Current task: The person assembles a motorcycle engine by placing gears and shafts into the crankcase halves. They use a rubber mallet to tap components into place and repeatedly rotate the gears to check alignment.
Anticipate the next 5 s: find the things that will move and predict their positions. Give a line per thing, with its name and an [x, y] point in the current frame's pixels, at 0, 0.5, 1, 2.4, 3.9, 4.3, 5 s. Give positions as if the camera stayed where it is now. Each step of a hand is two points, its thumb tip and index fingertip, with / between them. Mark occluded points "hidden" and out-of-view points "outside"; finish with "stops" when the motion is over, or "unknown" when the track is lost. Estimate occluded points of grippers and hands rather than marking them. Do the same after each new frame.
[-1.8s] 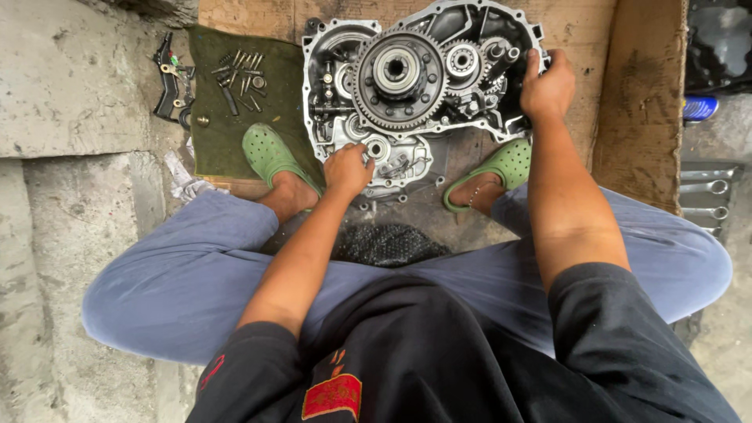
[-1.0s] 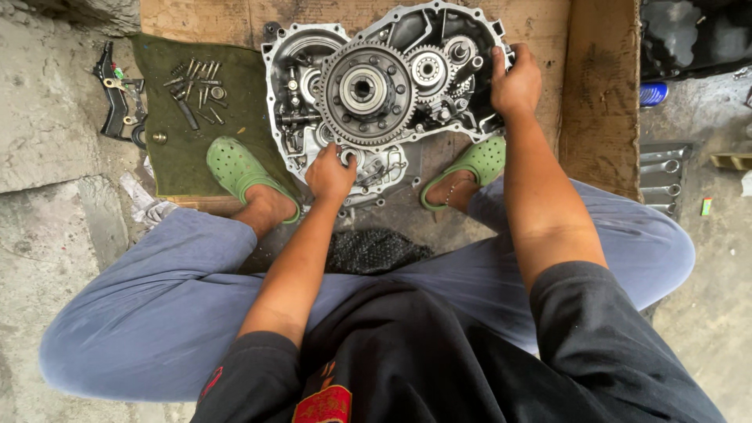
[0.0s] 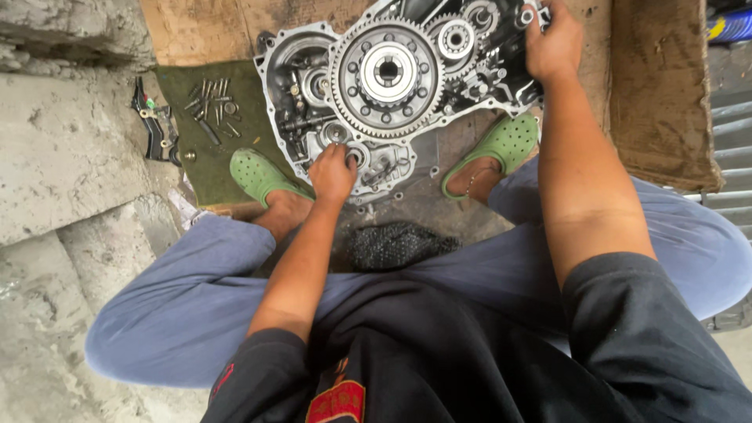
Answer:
crankcase half with gears: [432, 63] [428, 60] [438, 53] [433, 65] [442, 55] [444, 44] [445, 47]
left hand: [350, 158]/[345, 152] [346, 162]/[336, 159] [469, 56]/[458, 56] outside [472, 40]/[477, 4] [477, 44]/[474, 16] [477, 49]/[479, 28]

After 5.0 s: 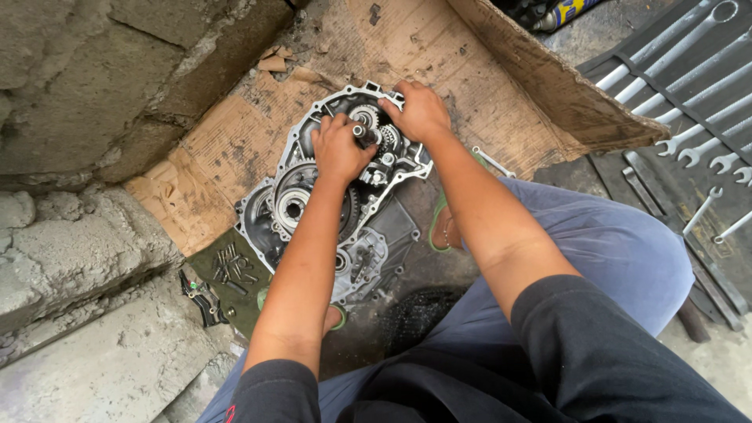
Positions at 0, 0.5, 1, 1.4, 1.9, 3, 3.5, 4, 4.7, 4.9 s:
crankcase half with gears: [353, 159] [352, 159] [339, 166] [346, 162] [346, 165] [358, 118] [346, 125] [349, 124] [339, 117] [343, 124]
left hand: [375, 148]/[367, 134] [376, 148]/[366, 127] [307, 160]/[288, 142] [266, 259]/[276, 256] [308, 219]/[298, 229] [264, 88]/[259, 100] [247, 91]/[244, 96] [272, 154]/[265, 161] [397, 180]/[373, 180] [400, 183]/[373, 185]
right hand: [381, 103]/[397, 90] [380, 103]/[396, 91] [380, 104]/[397, 90] [383, 99]/[397, 89] [384, 98]/[401, 90] [436, 114]/[460, 118] [427, 126]/[451, 128] [421, 122]/[445, 125] [414, 124]/[438, 117] [414, 120]/[445, 99]

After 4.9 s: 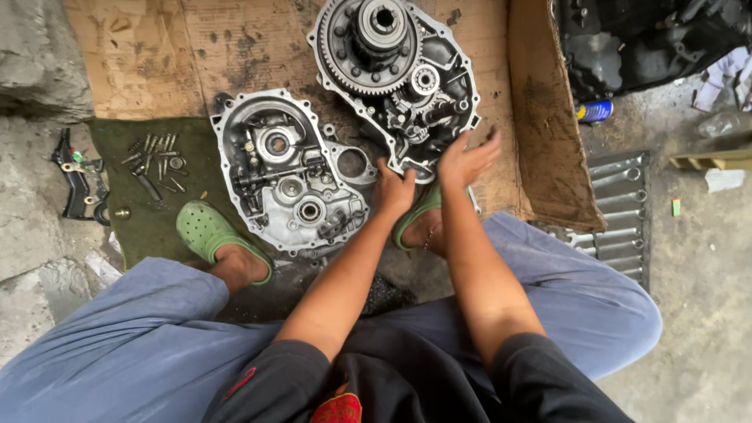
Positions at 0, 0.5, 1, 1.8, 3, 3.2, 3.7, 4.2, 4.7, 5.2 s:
crankcase half with gears: [402, 85] [405, 88] [413, 104] [408, 113] [410, 125] [411, 120] [408, 120] [403, 108] stops
left hand: [413, 167]/[381, 155] [395, 174]/[366, 154] [381, 174]/[359, 149] [367, 187]/[348, 178] [340, 220]/[342, 213] [317, 202]/[318, 193] [326, 232]/[326, 223] [339, 237]/[335, 226] [326, 200]/[323, 187] [451, 15]/outside
right hand: [472, 122]/[505, 122] [454, 69]/[470, 76] [468, 87]/[481, 99] [459, 83]/[471, 91] [457, 83]/[474, 88] [458, 81]/[474, 82] [458, 81]/[472, 85] [457, 80]/[471, 88] [457, 80]/[471, 85] [455, 90]/[469, 91]

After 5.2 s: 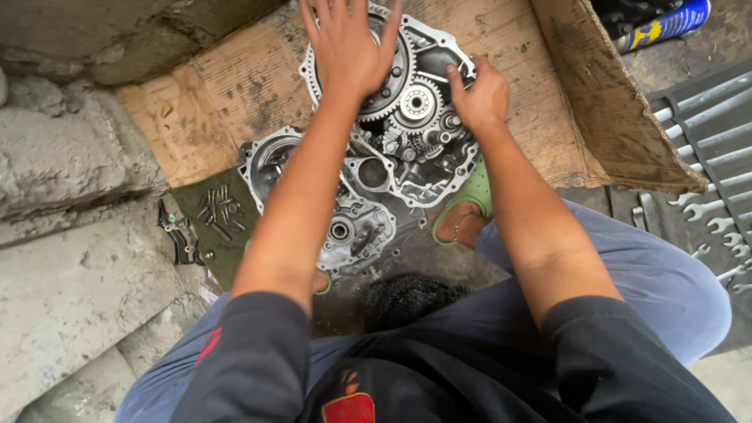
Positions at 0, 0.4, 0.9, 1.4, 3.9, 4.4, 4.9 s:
crankcase half with gears: [402, 106] [401, 105] [398, 104] [399, 105] [400, 109] [393, 97] [376, 92]
left hand: [396, 7]/outside [395, 71]/[382, 27] [390, 58]/[379, 25] [390, 60]/[381, 27] unknown
right hand: [450, 68]/[471, 62] [451, 70]/[470, 66] [451, 71]/[471, 69] [450, 70]/[471, 67] [448, 68]/[468, 64] [446, 62]/[468, 56] outside

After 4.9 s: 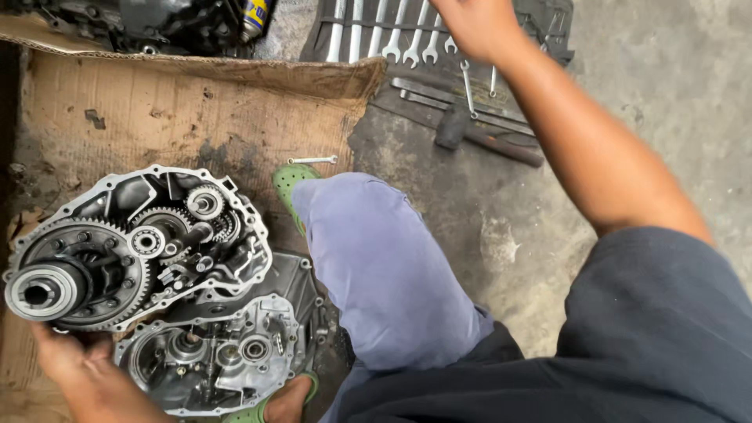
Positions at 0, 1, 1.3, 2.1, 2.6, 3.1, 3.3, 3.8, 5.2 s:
crankcase half with gears: [147, 249] [173, 266] [167, 267] [157, 293] [149, 311] [157, 302] [158, 295] [156, 295] [158, 285]
black rubber mallet: [470, 132] hidden hidden [59, 405] outside outside outside outside [70, 296]
left hand: [27, 308]/[49, 279] [141, 378]/[157, 370] [143, 371]/[151, 367] [125, 385]/[153, 348] [113, 404]/[136, 353] [120, 394]/[146, 345] [120, 391]/[148, 345] [119, 390]/[150, 342] [130, 368]/[162, 339]
right hand: [432, 22]/[438, 10] [475, 163]/[485, 151] [472, 137]/[481, 125] [136, 381]/[126, 358] [82, 369]/[86, 344] outside/[59, 401] outside outside [153, 294]/[174, 266]

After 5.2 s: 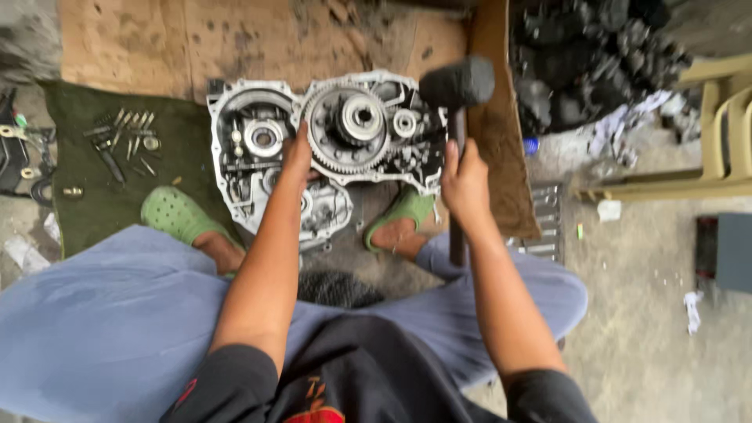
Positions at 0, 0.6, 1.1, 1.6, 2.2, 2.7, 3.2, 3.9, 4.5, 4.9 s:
black rubber mallet: [457, 103] [435, 114] [447, 120] [425, 125] [475, 130] [486, 115] [428, 161] [488, 129] [483, 126] [490, 120]
left hand: [304, 115]/[303, 130] [305, 114]/[306, 128] [309, 116]/[302, 131] [329, 147]/[301, 136] [334, 147]/[305, 136] [329, 132]/[304, 125] [331, 142]/[305, 130] [325, 145]/[296, 133] stops
right hand: [448, 148]/[455, 156] [436, 148]/[446, 156] [440, 157]/[446, 165] [431, 158]/[442, 165] [480, 164]/[485, 171] [488, 156]/[493, 163] [439, 192]/[446, 194] [485, 172]/[491, 178] [481, 166]/[486, 173] [483, 162]/[488, 168]

